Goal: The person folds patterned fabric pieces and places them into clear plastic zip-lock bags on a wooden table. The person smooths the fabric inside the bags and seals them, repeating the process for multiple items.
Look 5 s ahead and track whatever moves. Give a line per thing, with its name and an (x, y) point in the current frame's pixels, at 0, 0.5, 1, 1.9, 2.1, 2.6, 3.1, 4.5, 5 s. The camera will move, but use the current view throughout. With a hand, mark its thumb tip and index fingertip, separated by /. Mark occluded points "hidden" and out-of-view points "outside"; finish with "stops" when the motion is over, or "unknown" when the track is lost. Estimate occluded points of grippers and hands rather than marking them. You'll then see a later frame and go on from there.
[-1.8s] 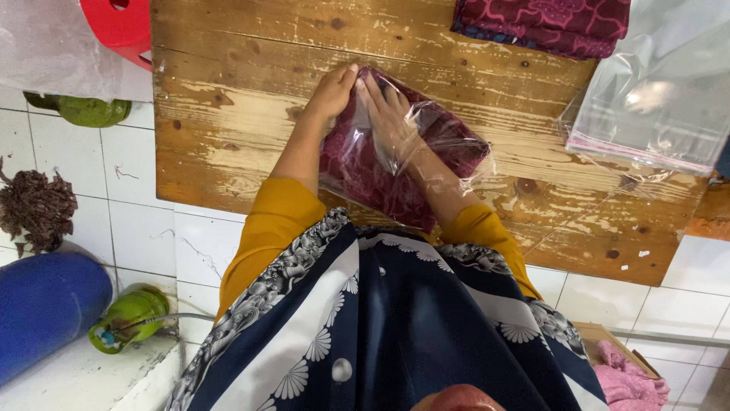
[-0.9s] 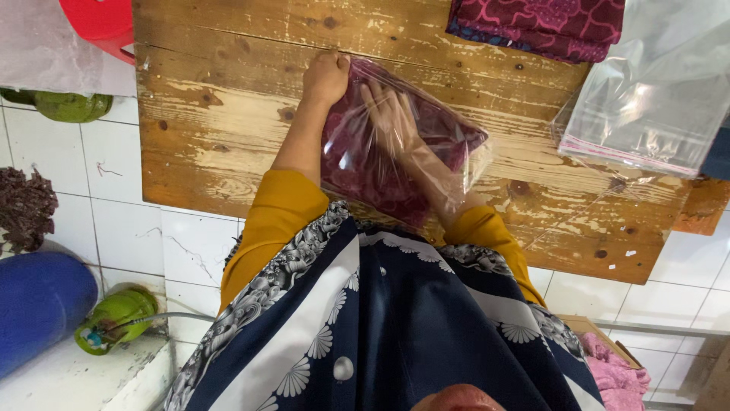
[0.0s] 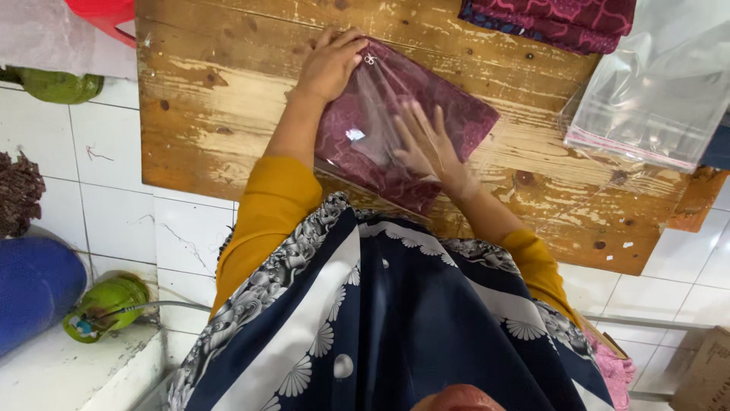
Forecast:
maroon floral folded fabric: (401, 126) (412, 113) (403, 60) (375, 99) (369, 99) (366, 106) (372, 94) (363, 105) (375, 86)
clear plastic bag: (401, 128) (412, 117) (403, 64) (375, 104) (369, 103) (366, 111) (371, 96) (362, 105) (375, 90)
left hand: (362, 55)/(368, 39) (339, 172)/(345, 170) (356, 162)/(358, 147) (383, 183)/(382, 163) (373, 179)/(373, 173) (366, 167)/(362, 157) (383, 161)/(382, 155) (298, 47)/(290, 30) (284, 13)/(283, 18)
right hand: (391, 152)/(394, 113) (502, 173)/(505, 160) (402, 109)/(395, 84) (420, 121)/(425, 100) (424, 151)/(424, 137) (424, 146)/(421, 145) (358, 118)/(348, 100) (316, 119)/(312, 85) (395, 159)/(409, 123)

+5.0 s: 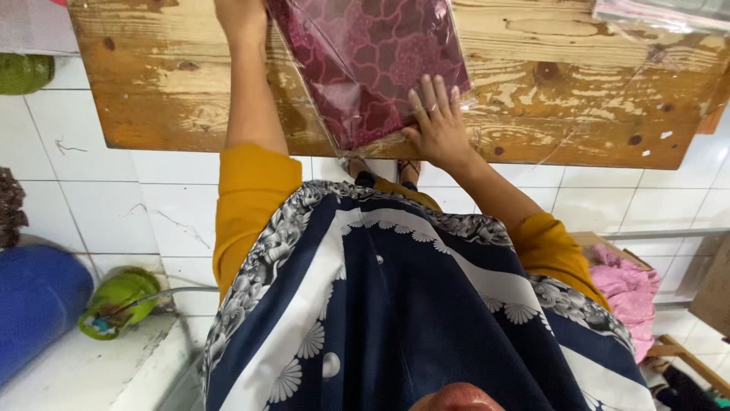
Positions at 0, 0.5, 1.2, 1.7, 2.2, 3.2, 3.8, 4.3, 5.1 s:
maroon floral folded fabric: (367, 55) (379, 67) (386, 70) (400, 76) (395, 77) (346, 78) (365, 75) (380, 65) (405, 91)
clear plastic bag: (367, 59) (379, 71) (387, 75) (402, 80) (396, 81) (346, 82) (366, 77) (381, 68) (406, 94)
left hand: outside (254, 25)/(244, 26) (334, 150)/(333, 146) (345, 150)/(354, 146) (347, 145)/(354, 151) (324, 149)/(314, 144) (343, 152)/(345, 145) (329, 134)/(316, 138) (304, 104)/(308, 112)
right hand: (402, 134)/(412, 92) (414, 136)/(422, 97) (359, 150)/(355, 147) (361, 155)/(358, 150) (361, 159)/(359, 156) (654, 39)/(667, 36) (433, 115)/(427, 107) (438, 71)/(447, 52) outside

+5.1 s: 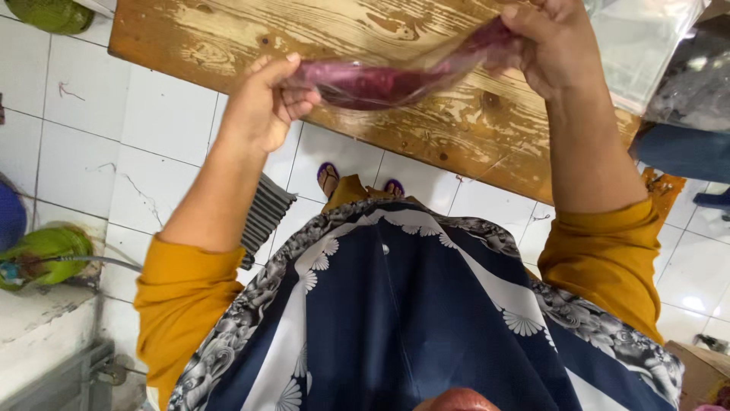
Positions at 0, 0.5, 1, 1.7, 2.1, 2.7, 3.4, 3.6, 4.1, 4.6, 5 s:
maroon floral folded fabric: (399, 80) (393, 53) (385, 63) (372, 63) (367, 65) (351, 49) outside outside outside outside outside
clear plastic bag: (399, 83) (393, 59) (385, 68) (372, 66) (368, 68) (352, 51) outside outside outside outside outside
left hand: (295, 56)/(297, 66) (339, 117)/(328, 111) (347, 137)/(346, 130) (324, 124)/(324, 124) (318, 125)/(315, 125) (308, 134)/(289, 118) (251, 10)/outside outside outside outside (520, 45)/(527, 41)
right hand: outside (471, 73)/(471, 60) (439, 120)/(437, 103) (442, 87)/(440, 84) (431, 88)/(445, 85) (408, 128)/(416, 82) outside outside outside unknown

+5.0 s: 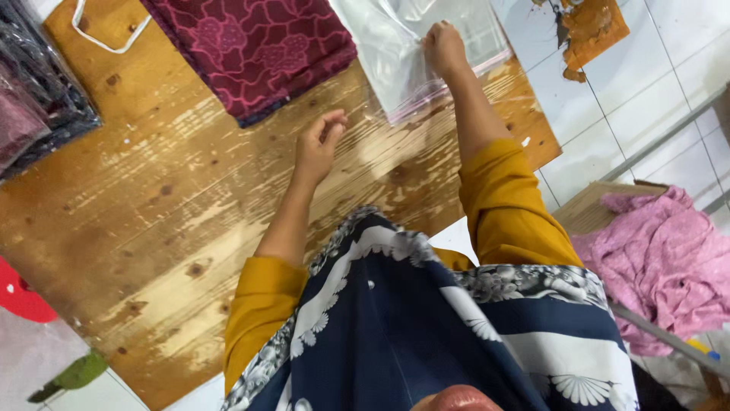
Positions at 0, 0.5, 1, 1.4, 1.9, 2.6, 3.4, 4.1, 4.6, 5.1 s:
clear plastic bag: (416, 40) (422, 51) (419, 70) (421, 80) (420, 99) (302, 218) (273, 216) (265, 266) stops
stack of clear plastic bags: (424, 40) (424, 40) (424, 40) (424, 40) (424, 40) (424, 40) (444, 25) (403, 25) (447, 12) (402, 39)
clear plastic bag: hidden hidden hidden hidden hidden (414, 108) (404, 63) (404, 27) (442, 20) (382, 84)
left hand: (336, 125)/(338, 114) (410, 91)/(410, 93) (392, 103)/(391, 113) (387, 112)/(381, 115) (375, 111)/(370, 102) (268, 235)/(240, 225) (283, 192)/(256, 187) (386, 61)/(372, 46) (421, 58)/(397, 38) (365, 87)/(346, 81)
right hand: (425, 34)/(429, 37) (442, 27)/(450, 38) (422, 101)/(421, 79) (431, 55)/(442, 56) (408, 129)/(418, 112) (379, 180)/(372, 176) (447, 39)/(453, 18) (430, 33)/(436, 9) outside outside

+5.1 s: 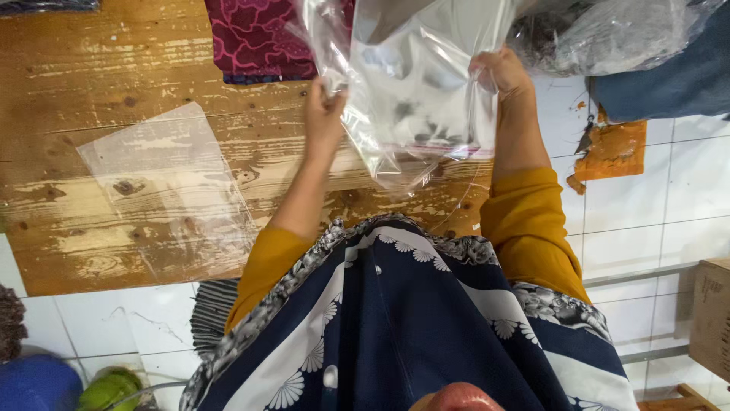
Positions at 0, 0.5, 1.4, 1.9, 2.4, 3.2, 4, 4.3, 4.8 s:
maroon floral folded fabric: (268, 32) (268, 32) (268, 32) (268, 32) (268, 32) outside (278, 1) (306, 82) (349, 170)
stack of clear plastic bags: (428, 71) (423, 89) (418, 55) stops
clear plastic bag: (359, 97) (305, 122) (335, 92) (449, 48) (473, 38) (490, 88) stops
left hand: (348, 90)/(337, 74) (275, 102)/(263, 65) (297, 116)/(208, 41) (390, 110)/(389, 109) (374, 100)/(364, 97) (242, 42)/(240, 50) (237, 16)/(230, 5) (272, 123)/(252, 103) (330, 206)/(302, 183)
right hand: (482, 52)/(479, 40) (437, 84)/(425, 90) (399, 177)/(376, 171) outside (334, 55)/(326, 41) (314, 59)/(309, 28) (310, 24)/(305, 25) (336, 136)/(329, 132) (378, 221)/(375, 200)

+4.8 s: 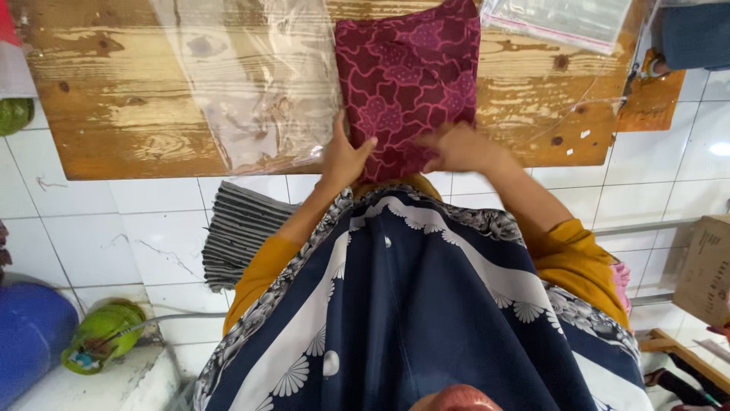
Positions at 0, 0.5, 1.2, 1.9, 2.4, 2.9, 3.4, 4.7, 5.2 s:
clear plastic bag: (253, 74) (253, 74) (253, 74) (253, 74) (308, 81) (298, 75) (292, 65) (326, 66) (319, 51)
maroon floral folded fabric: (407, 91) (409, 103) (400, 103) (417, 100) (457, 93) (465, 115) (447, 128) (354, 137) (343, 100)
left hand: (371, 137)/(339, 107) (355, 80)/(333, 60) (348, 70)/(335, 76) (408, 57)/(396, 45) (326, 167)/(320, 148) (284, 122)/(298, 115) (290, 114)/(297, 80) (335, 130)/(368, 125) (333, 139)/(369, 130)
right hand: (426, 157)/(423, 133) (449, 67)/(456, 66) (444, 80)/(466, 65) (410, 76)/(429, 50) (462, 65)/(477, 33) (474, 88)/(487, 54) (455, 108)/(470, 81) (338, 108)/(347, 73) (345, 76)/(350, 47)

